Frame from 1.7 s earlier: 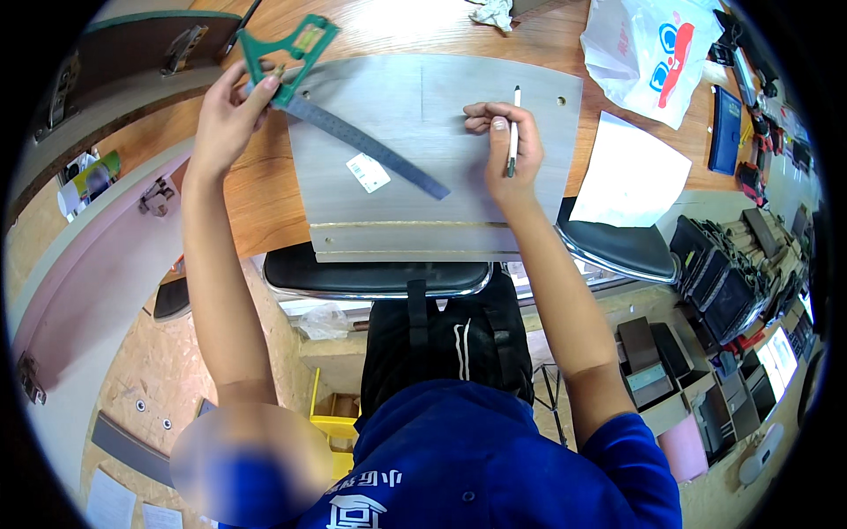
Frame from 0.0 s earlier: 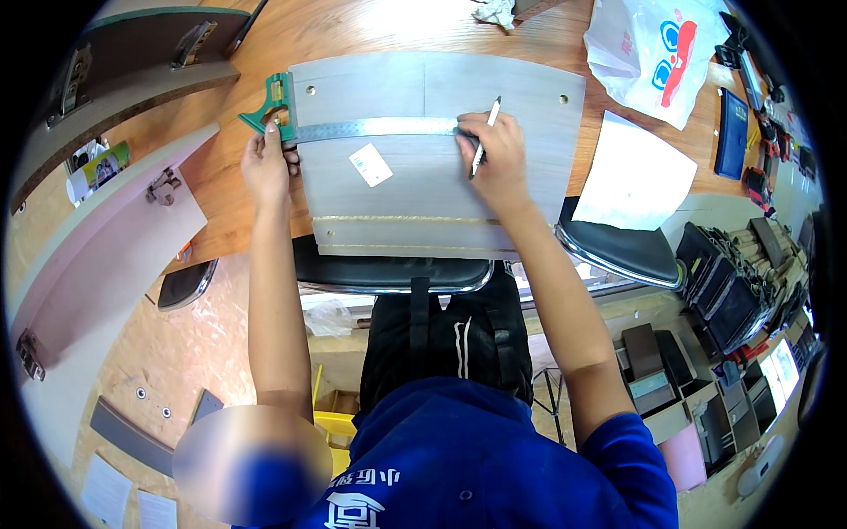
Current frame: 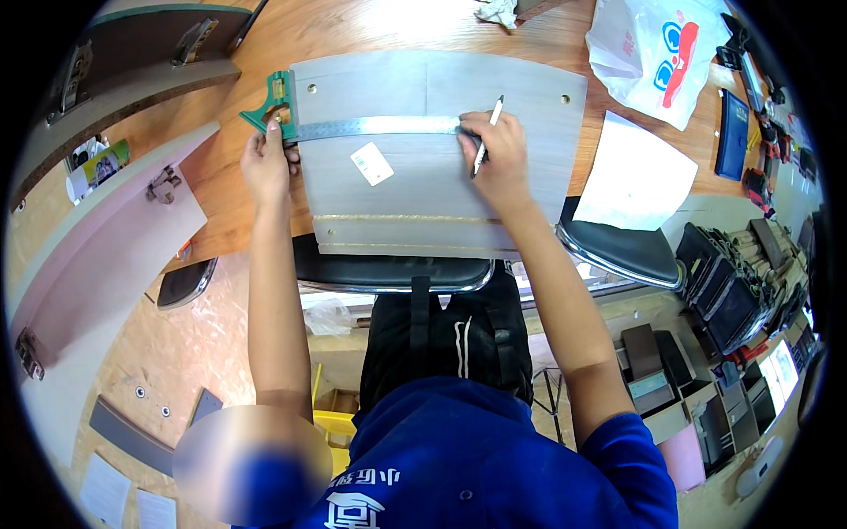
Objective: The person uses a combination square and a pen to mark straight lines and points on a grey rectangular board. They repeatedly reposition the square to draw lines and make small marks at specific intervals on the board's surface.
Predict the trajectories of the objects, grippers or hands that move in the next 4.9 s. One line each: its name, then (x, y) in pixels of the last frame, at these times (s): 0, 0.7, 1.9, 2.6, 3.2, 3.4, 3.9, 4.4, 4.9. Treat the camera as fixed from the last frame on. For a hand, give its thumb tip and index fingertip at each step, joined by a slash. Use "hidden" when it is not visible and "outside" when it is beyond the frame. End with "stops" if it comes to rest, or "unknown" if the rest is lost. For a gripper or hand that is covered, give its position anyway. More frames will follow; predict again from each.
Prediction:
white pen: (488, 135) (484, 137) (474, 148) (472, 148) (473, 147) (473, 147) (472, 147) (431, 138) (359, 170)
right hand: (461, 139)/(463, 125) (457, 139)/(459, 127) (459, 153)/(451, 142) (459, 152)/(448, 141) (458, 151)/(450, 140) (457, 150)/(450, 139) (454, 151)/(449, 139) (416, 150)/(409, 138) (364, 177)/(350, 168)

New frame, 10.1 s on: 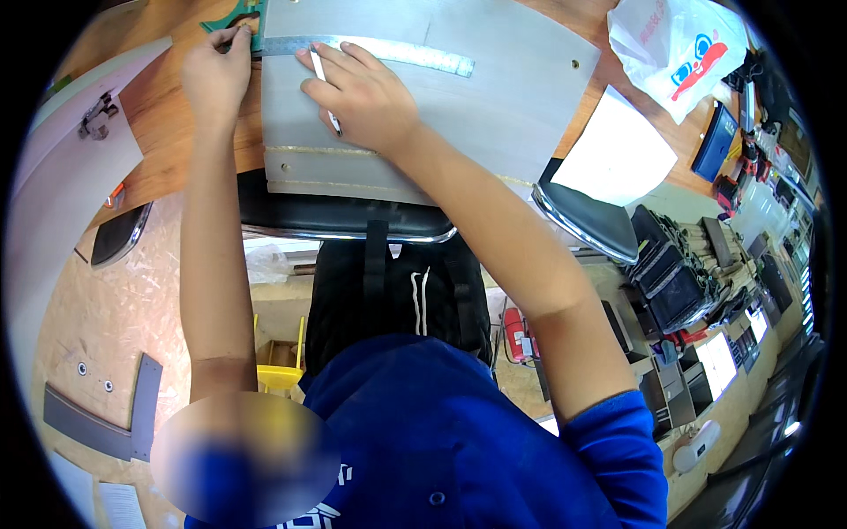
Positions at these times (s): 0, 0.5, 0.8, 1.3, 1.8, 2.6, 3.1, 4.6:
green combination square with steel ruler: (288, 45) (287, 46) (289, 45) (289, 44) (288, 44) (289, 45) (292, 44) (312, 42)
white pen: (324, 90) (325, 90) (327, 89) (326, 88) (325, 88) (326, 89) (328, 87) (357, 87)
left hand: (245, 28)/(236, 31) (246, 28)/(235, 32) (247, 26)/(235, 30) (248, 26)/(237, 29) (247, 25)/(236, 30) (246, 24)/(232, 35) (248, 23)/(236, 32) (262, 24)/(262, 27)
right hand: (329, 100)/(319, 89) (327, 100)/(319, 89) (329, 99)/(319, 88) (328, 99)/(320, 88) (326, 96)/(317, 86) (329, 98)/(319, 86) (331, 94)/(321, 86) (348, 94)/(334, 83)

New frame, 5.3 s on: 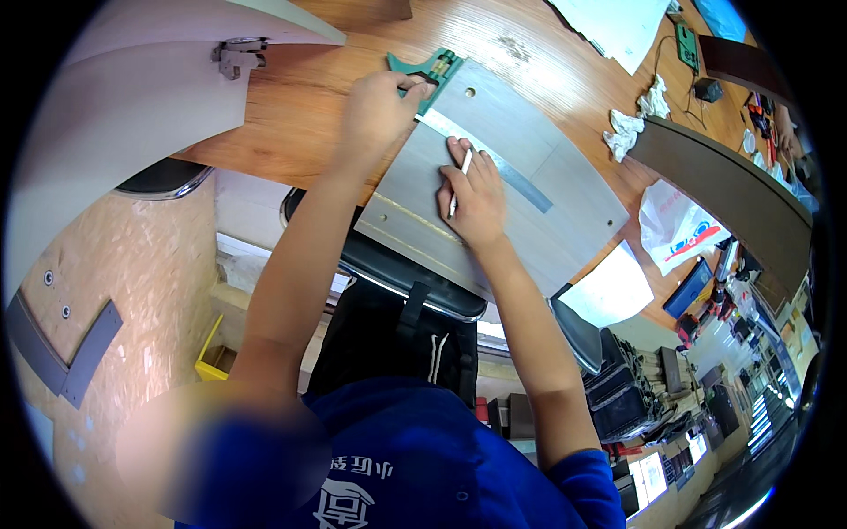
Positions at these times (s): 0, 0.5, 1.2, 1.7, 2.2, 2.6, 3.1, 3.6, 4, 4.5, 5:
left hand: (424, 86)/(412, 89) (420, 86)/(405, 85) (420, 86)/(403, 87) (419, 87)/(401, 87) (413, 82)/(404, 83) (418, 84)/(402, 83) stops

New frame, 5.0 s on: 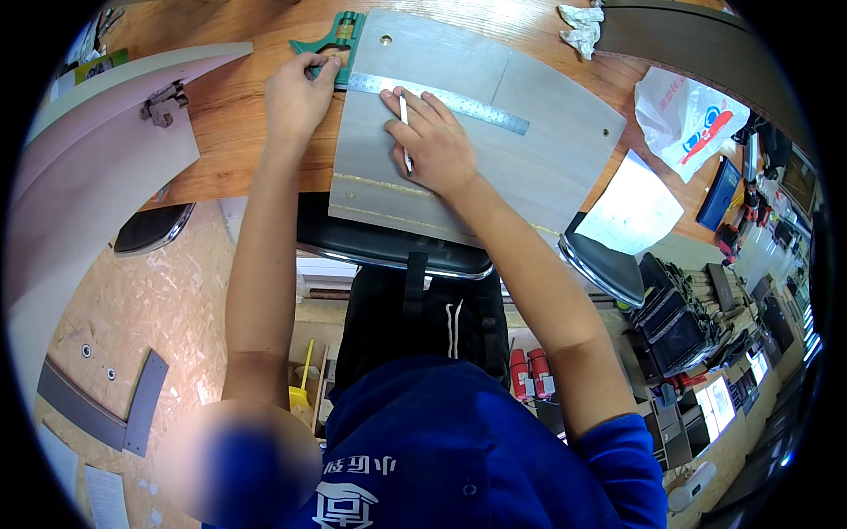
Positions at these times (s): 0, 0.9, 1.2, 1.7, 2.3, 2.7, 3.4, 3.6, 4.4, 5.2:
white pen: (405, 132) (404, 135) (403, 134) (400, 125) (391, 85) (394, 84) (391, 83) stops
right hand: (401, 143)/(396, 132) (396, 143)/(395, 136) (395, 145)/(393, 136) (388, 133)/(387, 123) (364, 98)/(376, 89) stops

